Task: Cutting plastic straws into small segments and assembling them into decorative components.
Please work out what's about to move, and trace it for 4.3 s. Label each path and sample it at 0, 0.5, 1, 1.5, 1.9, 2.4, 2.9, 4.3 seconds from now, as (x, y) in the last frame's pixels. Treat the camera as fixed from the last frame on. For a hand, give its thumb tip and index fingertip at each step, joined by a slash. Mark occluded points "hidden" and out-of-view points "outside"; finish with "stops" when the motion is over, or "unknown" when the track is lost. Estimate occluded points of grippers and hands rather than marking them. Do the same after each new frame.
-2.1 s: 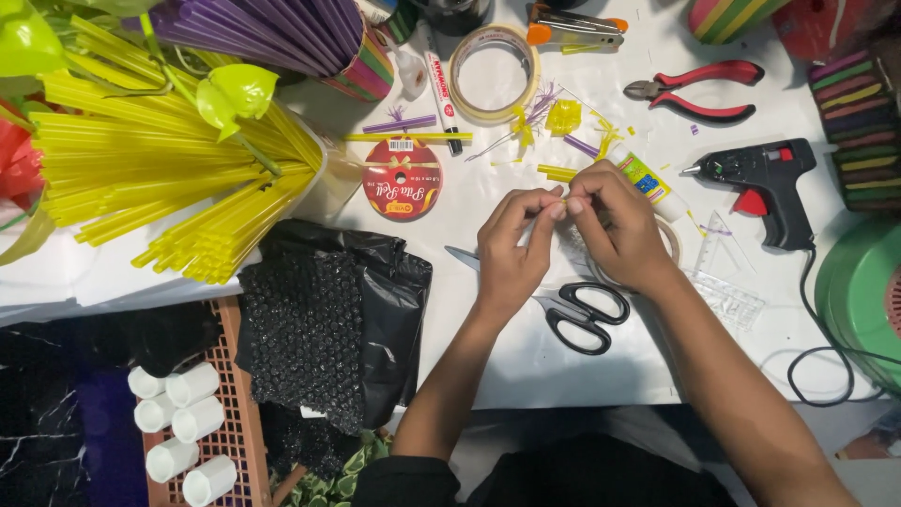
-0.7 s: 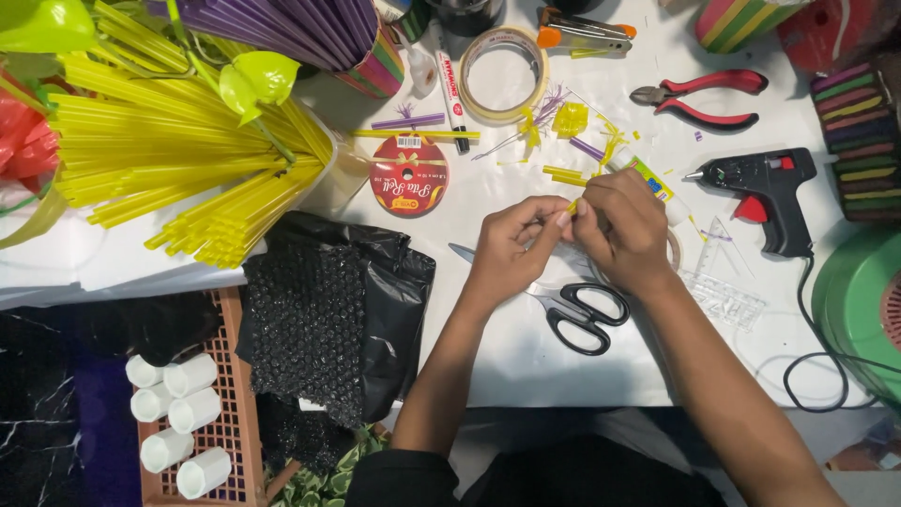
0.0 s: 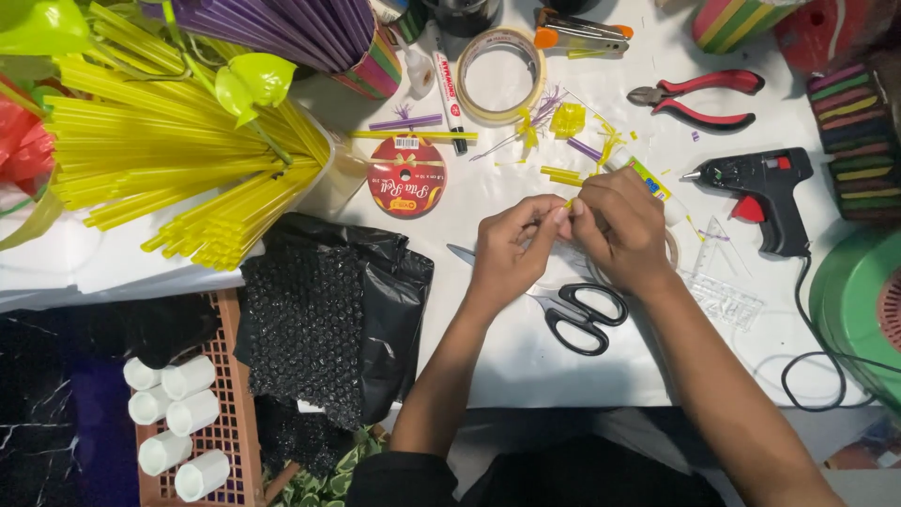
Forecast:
slit yellow straw segment: (569, 206) (565, 196) (563, 193) (549, 188) (538, 184) (547, 215) (581, 231) (591, 212)
left hand: (560, 215)/(571, 206) (550, 208)/(562, 196) (553, 198)/(557, 187) (558, 203)/(555, 199) (530, 192)/(530, 182) (544, 200)/(539, 196) (579, 224)/(569, 215) (566, 210)/(569, 209)
right hand: (576, 198)/(575, 205) (573, 188)/(573, 182) (567, 193)/(568, 181) (565, 199)/(559, 196) (598, 274)/(601, 261) (585, 324)/(588, 307) (585, 244)/(590, 228) (576, 211)/(584, 207)

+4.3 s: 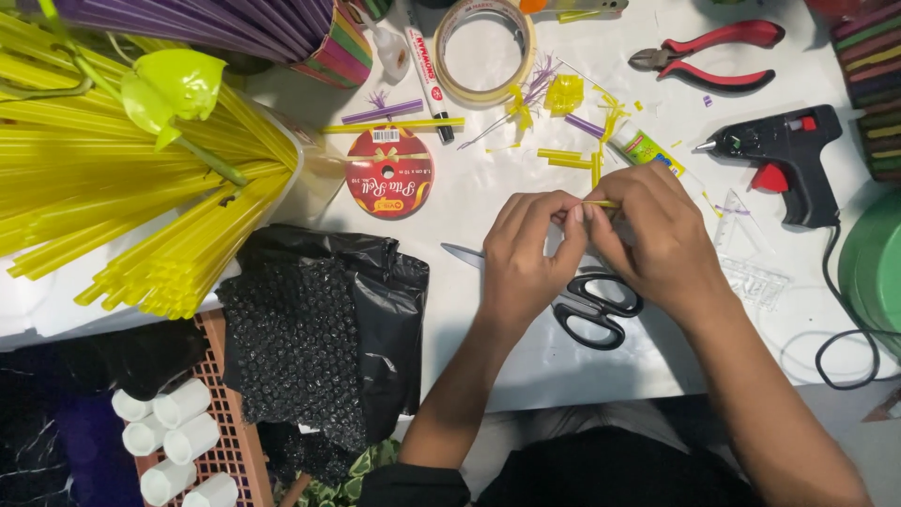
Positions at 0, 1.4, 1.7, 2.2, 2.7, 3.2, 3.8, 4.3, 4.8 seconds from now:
slit yellow straw segment: (601, 204) (613, 200) (610, 212) (590, 207) (575, 197) (558, 187) (569, 197) (578, 204) (578, 210)
left hand: (574, 204)/(577, 204) (591, 218)/(595, 196) (587, 218)/(586, 208) (576, 209)/(583, 204) (566, 205)/(572, 198) (537, 188)/(544, 184) (572, 204)/(579, 200) (567, 197)/(570, 188) (564, 203)/(570, 203)
right hand: (584, 204)/(592, 198) (617, 193)/(618, 190) (601, 210)/(600, 208) (597, 202)/(593, 210) (578, 209)/(589, 225) (599, 207)/(599, 213) (581, 211)/(588, 225) (586, 203)/(583, 231) (583, 208)/(581, 240)

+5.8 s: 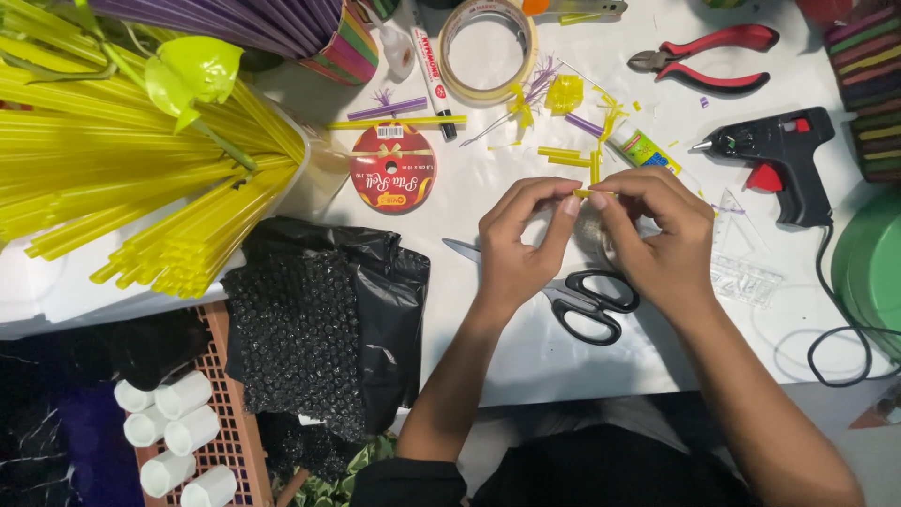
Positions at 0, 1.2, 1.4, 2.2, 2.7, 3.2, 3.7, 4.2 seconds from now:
black-handled scissors: (556, 286) (556, 286) (556, 286) (554, 289) (635, 309) (650, 300) stops
slit yellow straw segment: (586, 194) (576, 198) (588, 195) (564, 196) (527, 192) (587, 203) (613, 204) (618, 218)
left hand: (572, 199)/(575, 185) (570, 202)/(571, 194) (578, 208)/(579, 205) (559, 207)/(557, 201) (523, 205)/(523, 197) (584, 216)/(581, 215) (607, 219)/(602, 225) (615, 234)/(605, 236)
right hand: (597, 190)/(595, 186) (584, 209)/(586, 211) (596, 210)/(597, 212) (590, 318)/(601, 290) (668, 361)/(660, 328) (633, 379)/(638, 350) (657, 370)/(646, 365) (659, 373)/(651, 367)

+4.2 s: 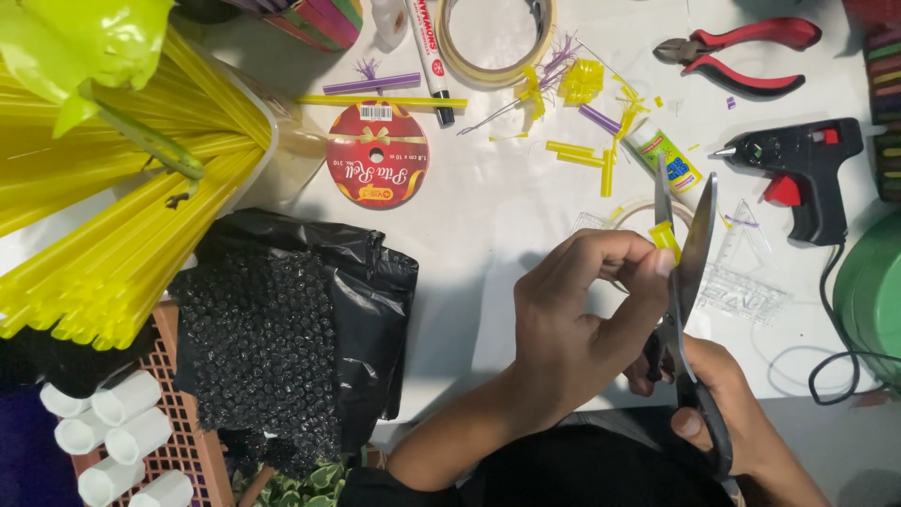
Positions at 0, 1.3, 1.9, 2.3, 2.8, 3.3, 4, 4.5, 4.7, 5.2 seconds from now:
slit yellow straw segment: (664, 242) (662, 249) (657, 251) (647, 253) (654, 250) (653, 253) (662, 265) (664, 264) (664, 264) (657, 265)
left hand: (659, 261)/(646, 262) (654, 265)/(641, 270) (648, 266)/(638, 273) (636, 267)/(619, 278) (636, 258)/(638, 260) (638, 245)/(635, 260) (649, 259)/(639, 272) (650, 255)/(634, 275) (650, 258)/(636, 276) (642, 259)/(631, 275)
right hand: (682, 408)/(659, 387) (679, 392)/(655, 382) (676, 388)/(651, 377) (671, 390)/(658, 385) (670, 381)/(647, 376) (669, 383)/(647, 376) (676, 392)/(648, 375) (677, 385)/(656, 370) (678, 387)/(652, 369) (679, 384)/(660, 370)

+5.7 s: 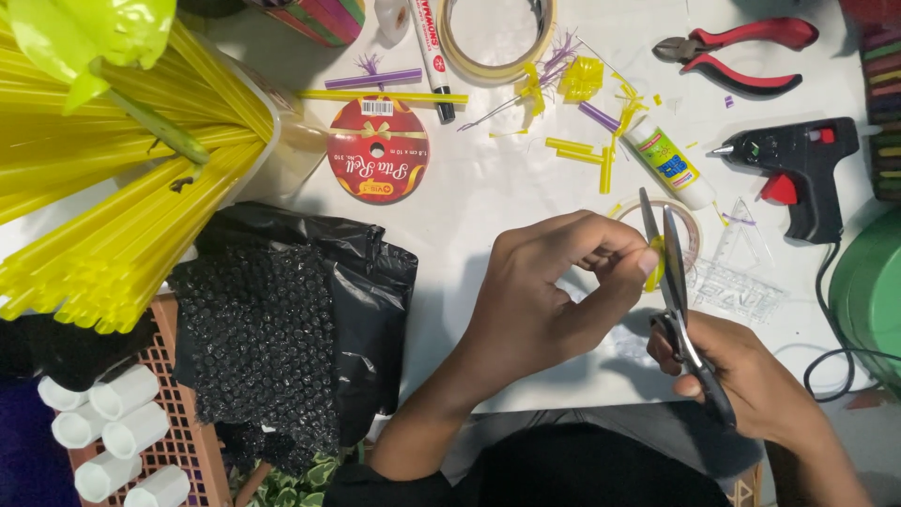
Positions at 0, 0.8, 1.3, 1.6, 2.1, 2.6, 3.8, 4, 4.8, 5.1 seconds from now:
black-handled scissors: (677, 317) (670, 318) (672, 318) (670, 319) (670, 323) (852, 279) (664, 321) stops
slit yellow straw segment: (655, 263) (633, 274) (638, 276) (632, 278) (623, 277) (630, 295) (649, 240) (653, 245) (657, 258) (656, 257)
left hand: (646, 257)/(634, 267) (625, 266)/(619, 278) (631, 268)/(625, 280) (625, 268)/(619, 283) (618, 262)/(608, 277) (620, 289)/(614, 299) (627, 238)/(625, 251) (632, 243)/(625, 259) (642, 260)/(630, 269) (640, 264)/(633, 271)
right hand: (684, 381)/(672, 371) (687, 394)/(675, 377) (688, 395)/(667, 375) (687, 392)/(675, 377) (693, 410)/(670, 377) (697, 311)/(794, 286) (666, 382)/(649, 383) (672, 379)/(651, 380) (675, 383)/(644, 379) (669, 376)/(645, 377)

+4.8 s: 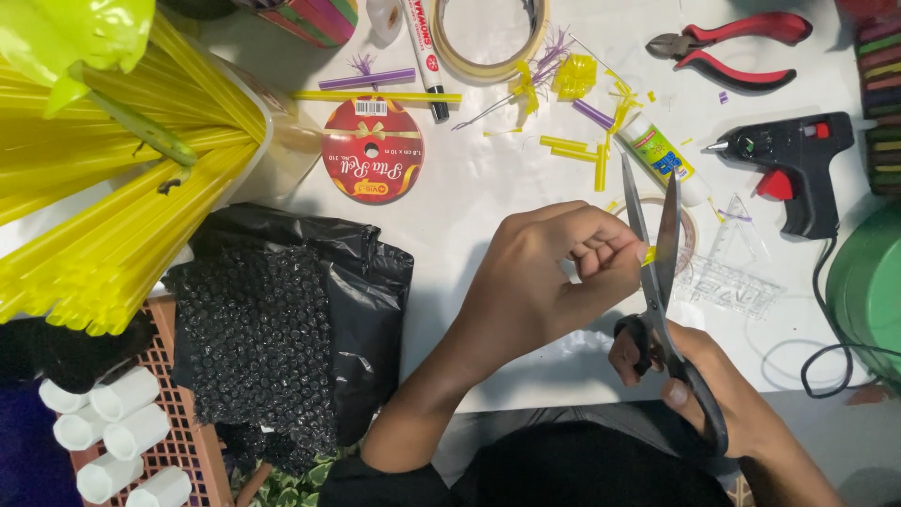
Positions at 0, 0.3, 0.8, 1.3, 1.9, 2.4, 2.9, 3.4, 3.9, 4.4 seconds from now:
black-handled scissors: (657, 315) (657, 316) (655, 317) (665, 322) (597, 331) (579, 321) stops
slit yellow straw segment: (648, 256) (648, 255) (646, 258) (596, 208) (537, 182) (539, 182) (528, 184) stops
short yellow straw segment: (601, 168) (601, 168) (601, 168) (601, 168) (601, 168) (601, 168) (605, 169) (598, 170) (599, 204) (607, 215)
left hand: (634, 259)/(622, 268) (632, 263)/(625, 270) (631, 261)/(624, 273) (578, 213)/(581, 213) (530, 197)/(529, 176) (518, 193)/(522, 187) (525, 186)/(518, 165) (507, 191)/(516, 162) (586, 232)/(584, 211) (587, 237)/(587, 233)
right hand: (669, 381)/(639, 377) (662, 374)/(640, 376) (661, 369)/(638, 376) (672, 393)/(633, 367) (622, 378)/(654, 317) (624, 327)/(633, 282) (621, 181)/(629, 158) (610, 180)/(615, 166) (592, 208)/(599, 192) (604, 227)/(607, 207)

